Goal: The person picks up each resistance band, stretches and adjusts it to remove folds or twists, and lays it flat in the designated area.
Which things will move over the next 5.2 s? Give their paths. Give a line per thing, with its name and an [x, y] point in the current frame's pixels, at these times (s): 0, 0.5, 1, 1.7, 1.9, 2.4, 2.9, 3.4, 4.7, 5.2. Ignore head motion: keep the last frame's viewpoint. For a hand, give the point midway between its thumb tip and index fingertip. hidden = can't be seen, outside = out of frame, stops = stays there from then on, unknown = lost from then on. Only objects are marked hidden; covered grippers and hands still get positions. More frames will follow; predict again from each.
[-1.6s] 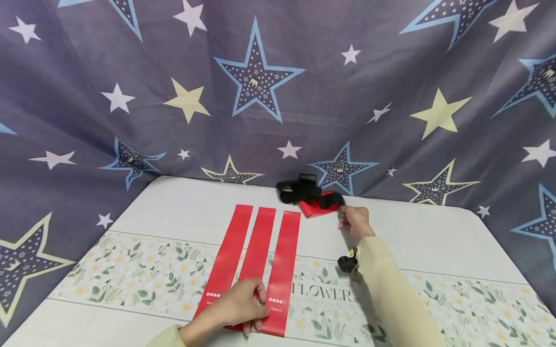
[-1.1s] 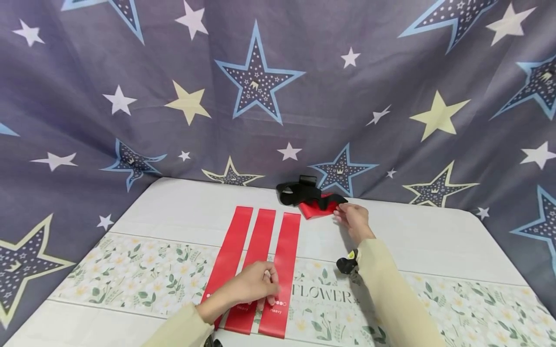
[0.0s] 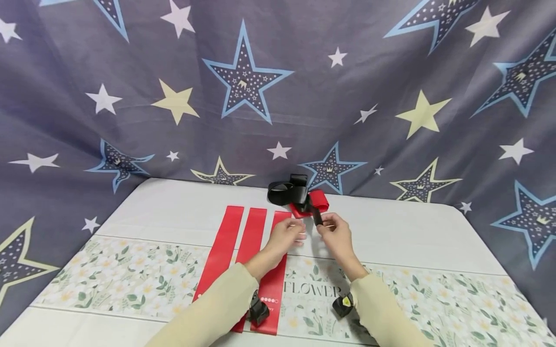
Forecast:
black resistance band: [307, 202] [296, 201] [292, 208] [295, 210] [299, 214] [313, 224] [318, 235] [320, 243] [307, 271] [303, 264]
left hand: [298, 225] [294, 227] [281, 235] [285, 239] [290, 243] [304, 260] [307, 278] [304, 297] [288, 335] [291, 330]
right hand: [313, 223] [300, 237] [299, 241] [295, 216] [299, 210] [310, 204] [318, 201] [325, 202] [310, 217] [303, 207]

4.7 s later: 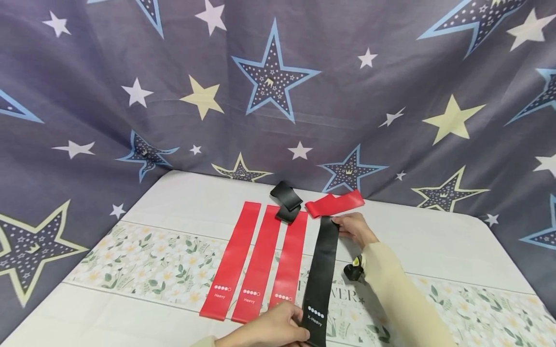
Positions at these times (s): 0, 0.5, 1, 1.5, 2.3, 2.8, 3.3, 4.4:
red resistance band: [334, 204] [334, 204] [334, 204] [332, 203] [329, 202] [328, 201] [327, 199] [319, 214]
left hand: [303, 333] [305, 328] [306, 337] [302, 335] [295, 299] [294, 275] [299, 247] [288, 226]
right hand: [327, 218] [319, 208] [320, 211] [335, 211] [349, 208] [348, 195] [338, 187] [290, 235]

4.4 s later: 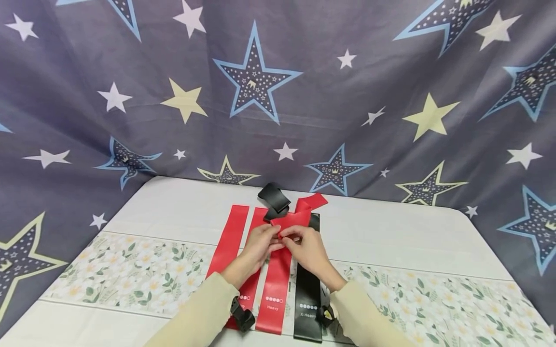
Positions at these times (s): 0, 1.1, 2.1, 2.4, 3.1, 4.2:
red resistance band: [301, 214] [297, 208] [306, 208] [313, 218] [317, 235] [312, 249]
left hand: [276, 228] [274, 205] [285, 239] [286, 251] [267, 264] [241, 233]
right hand: [278, 236] [277, 226] [319, 188] [331, 188] [349, 198] [366, 246]

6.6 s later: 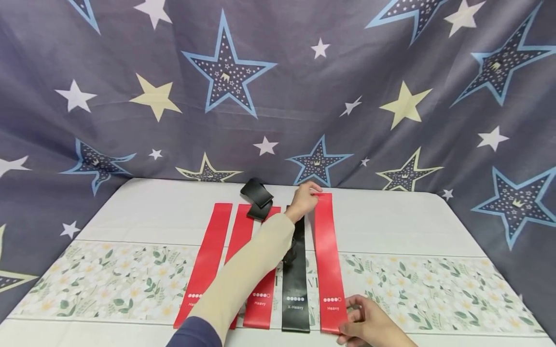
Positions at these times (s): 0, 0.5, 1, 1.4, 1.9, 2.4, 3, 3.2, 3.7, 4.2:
black resistance band: [257, 196] [257, 196] [257, 196] [257, 196] [259, 198] [260, 199] [259, 203] [260, 204] [280, 208] [280, 212]
left hand: [312, 196] [307, 204] [297, 203] [274, 198] [252, 195] [248, 191] [255, 180] [258, 183] [263, 190] [275, 189]
right hand: [333, 317] [333, 315] [339, 311] [337, 305] [333, 303] [327, 302] [321, 298] [318, 298] [312, 293] [303, 229]

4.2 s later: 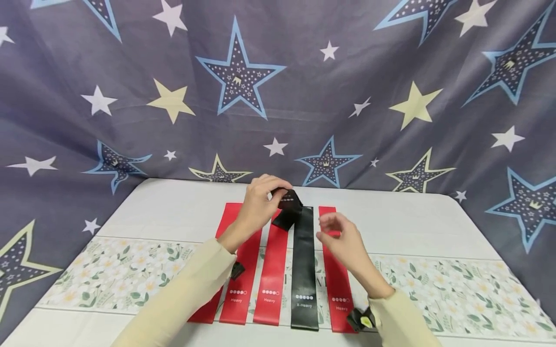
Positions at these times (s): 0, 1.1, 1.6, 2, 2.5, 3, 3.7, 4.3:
black resistance band: [289, 207] [294, 211] [287, 212] [282, 227] [302, 227] [306, 234] [322, 241] hidden
left hand: [285, 188] [295, 150] [272, 143] [248, 156] [240, 185] [242, 220] [269, 265] unknown
right hand: [312, 227] [283, 229] [290, 266] [314, 280] [350, 256] [364, 235] [364, 210] unknown

